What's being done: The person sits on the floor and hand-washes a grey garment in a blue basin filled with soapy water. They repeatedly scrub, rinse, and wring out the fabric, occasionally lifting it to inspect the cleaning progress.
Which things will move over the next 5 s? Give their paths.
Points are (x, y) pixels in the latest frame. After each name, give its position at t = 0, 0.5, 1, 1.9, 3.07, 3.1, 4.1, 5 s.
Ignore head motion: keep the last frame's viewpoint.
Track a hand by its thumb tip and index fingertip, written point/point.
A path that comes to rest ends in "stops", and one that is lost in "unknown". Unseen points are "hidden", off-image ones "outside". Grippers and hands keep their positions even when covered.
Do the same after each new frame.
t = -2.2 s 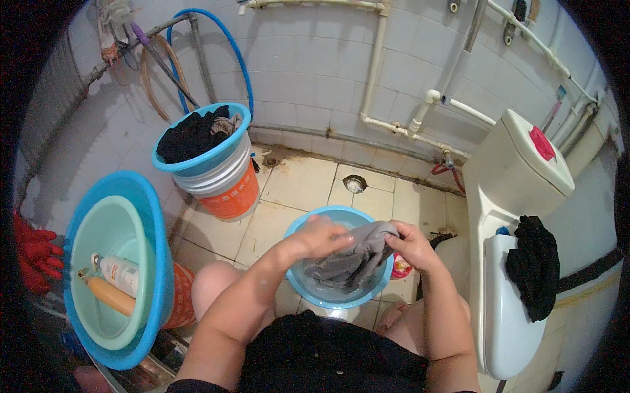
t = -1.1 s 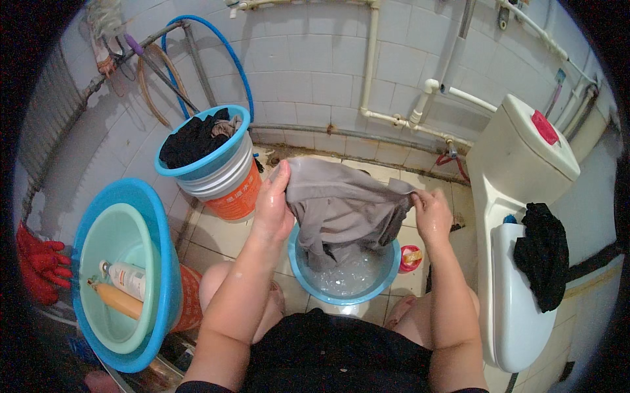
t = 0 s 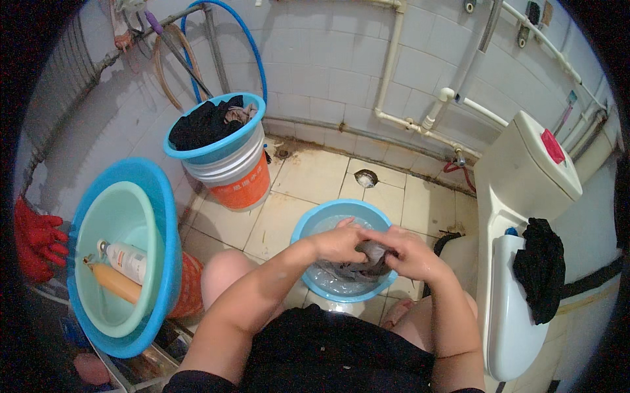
grey shirt: (362, 257) (380, 233) (375, 215) (368, 225) (345, 236) (350, 232) (359, 248) (359, 209)
left hand: (365, 261)/(382, 235) (346, 214)/(343, 210) (335, 175)/(339, 177) (361, 224)/(361, 202) (338, 207)/(341, 200) (341, 200)/(346, 194) (343, 246)/(355, 241) (348, 177)/(352, 176)
right hand: (395, 256)/(368, 231) (446, 217)/(441, 194) (433, 211)/(430, 198) (385, 225)/(387, 203) (382, 253)/(384, 232) (382, 253)/(384, 231) (383, 249)/(387, 235) (376, 263)/(385, 223)

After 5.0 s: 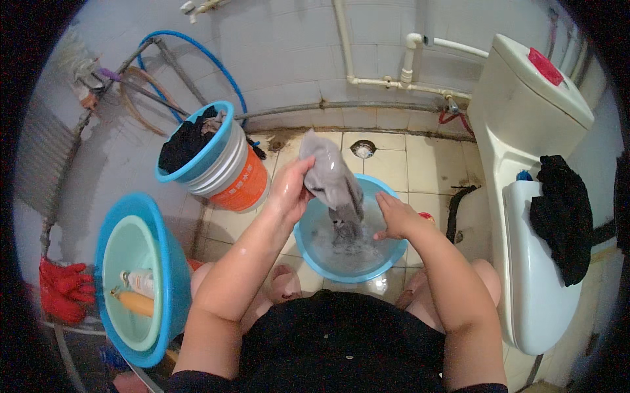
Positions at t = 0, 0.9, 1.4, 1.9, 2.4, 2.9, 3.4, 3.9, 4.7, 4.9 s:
grey shirt: (335, 187) (344, 189) (362, 204) (357, 194) (363, 182) (349, 196) (346, 195) (350, 178) (353, 191) (356, 200)
left hand: (312, 157)/(320, 154) (292, 186)/(301, 184) (329, 185)/(353, 180) (321, 180)/(345, 178) (359, 196)/(327, 143) (350, 213)/(336, 174) (324, 170)/(347, 174) (319, 168)/(348, 165) (346, 189)/(345, 167) (346, 206)/(348, 182)
right hand: (377, 237)/(380, 193) (380, 170)/(381, 147) (386, 186)/(367, 177) (393, 166)/(370, 163) (387, 152)/(365, 150) (359, 178)/(359, 165) (374, 160)/(366, 160) (356, 175)/(368, 162) (359, 172)/(342, 174) (355, 181)/(338, 184)

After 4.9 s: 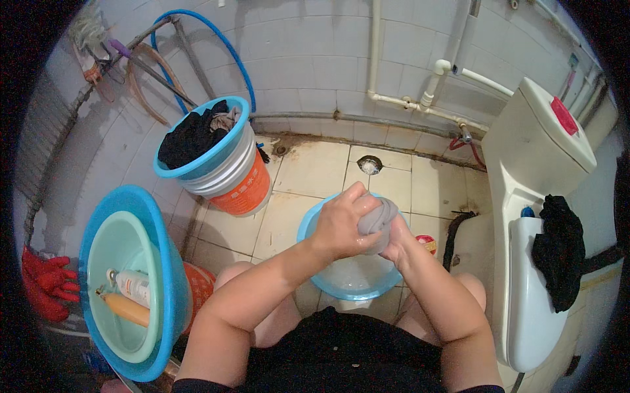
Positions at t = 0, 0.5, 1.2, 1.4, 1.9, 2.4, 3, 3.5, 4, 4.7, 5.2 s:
grey shirt: (378, 222) (368, 209) (347, 189) (349, 189) (352, 187) (349, 176) (348, 180) (344, 196) (383, 196) (373, 175) (367, 201)
left hand: (372, 229)/(377, 206) (353, 195)/(348, 180) (319, 157)/(333, 154) (320, 157)/(323, 140) (330, 170)/(316, 131) (292, 147)/(285, 113) (278, 156)/(273, 119) (321, 177)/(320, 131) (344, 191)/(355, 156) (322, 156)/(333, 145) (346, 178)/(357, 153)
right hand: (375, 201)/(358, 203) (390, 196)/(379, 191) (383, 197)/(381, 178) (375, 211)/(371, 186) (373, 201)/(371, 183) (457, 157)/(446, 148) (495, 158)/(484, 150) (397, 197)/(408, 163) (396, 176)/(372, 170) (414, 173)/(402, 163) (392, 187)/(375, 184)

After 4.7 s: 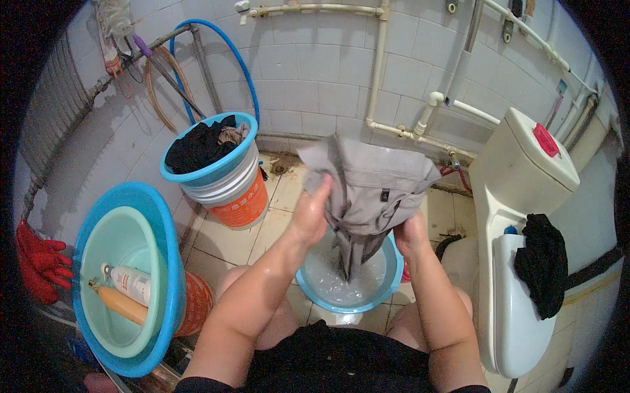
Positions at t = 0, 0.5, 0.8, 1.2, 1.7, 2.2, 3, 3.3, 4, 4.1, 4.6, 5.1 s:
grey shirt: (368, 195) (362, 217) (362, 230) (373, 226) (383, 225) (374, 224) (342, 236) (356, 230) (358, 227) (357, 225) (352, 213) (354, 209)
left hand: (325, 175)/(334, 166) (346, 195)/(357, 173) (353, 218)/(362, 191) (352, 221)/(342, 195) (353, 214)/(355, 207) (344, 197)/(350, 200) (318, 197)/(323, 186) (293, 198)/(300, 185) (301, 194)/(306, 180) (292, 189)/(294, 170) (266, 168)/(249, 142) (268, 171)/(252, 143)
right hand: (404, 193)/(394, 185) (384, 206)/(369, 203) (385, 209)/(364, 207) (406, 200)/(385, 193) (413, 202)/(394, 197) (430, 194)/(417, 188) (385, 233)/(380, 235) (428, 205)/(418, 207) (439, 205)/(428, 200) (445, 204)/(436, 198) (457, 205)/(450, 196) (454, 210)/(450, 197)

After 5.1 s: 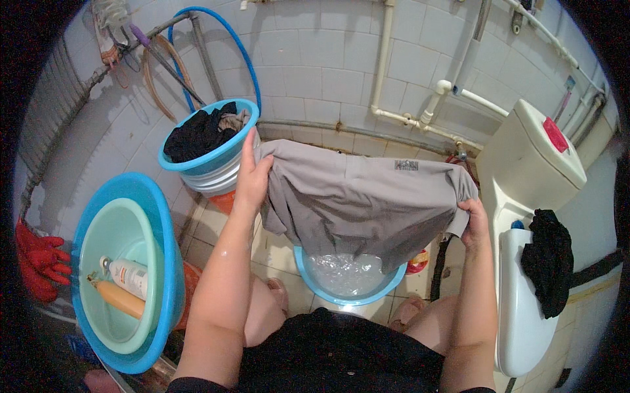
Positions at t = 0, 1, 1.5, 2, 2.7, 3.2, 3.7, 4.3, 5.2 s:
grey shirt: (360, 198) (354, 203) (368, 211) (378, 210) (369, 210) (367, 195) (360, 205) (365, 193) (360, 196)
left hand: (271, 158)/(255, 129) (270, 151)/(292, 147) (286, 167)/(299, 164) (294, 166)/(305, 162) (266, 148)/(278, 152) (294, 171)/(293, 161) (261, 158)/(270, 158) (270, 155)/(279, 149) (269, 159)/(286, 157)
right hand: (462, 202)/(459, 189) (459, 192)/(449, 185) (468, 196)/(459, 191) (475, 184)/(460, 182) (481, 190)/(468, 190) (458, 200)/(451, 187) (472, 197)/(464, 194) (463, 200)/(456, 186) (463, 197)/(455, 175)

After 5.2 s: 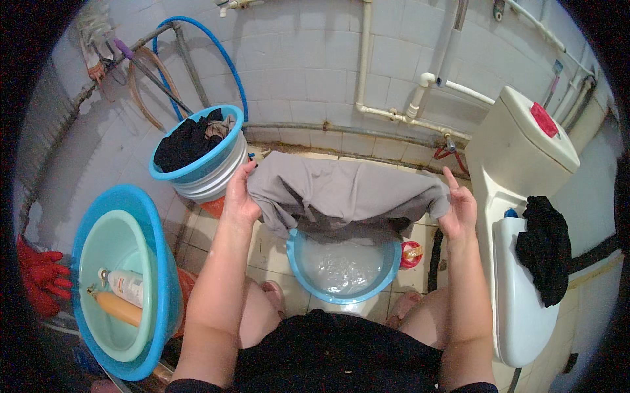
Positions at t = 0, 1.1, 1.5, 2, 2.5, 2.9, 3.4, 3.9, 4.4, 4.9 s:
grey shirt: (346, 194) (361, 213) (343, 227) (346, 214) (321, 232) (357, 242) (375, 238) (385, 234) (366, 219) (364, 247)
left hand: (254, 163)/(271, 159) (356, 215)/(371, 215) (351, 215)/(360, 212) (334, 219)/(357, 180) (295, 210)/(311, 200) (308, 214)/(312, 192) (349, 240)/(356, 210) (363, 248)/(364, 222) (328, 183)/(356, 185) (350, 204)/(368, 202)
right hand: (453, 188)/(443, 167) (404, 184)/(388, 173) (348, 234)/(341, 228) (362, 237)/(366, 192) (352, 251)/(339, 230) (368, 234)/(358, 199) (396, 225)/(386, 186) (408, 210)/(406, 177) (379, 228)/(387, 188) (358, 197)/(368, 198)

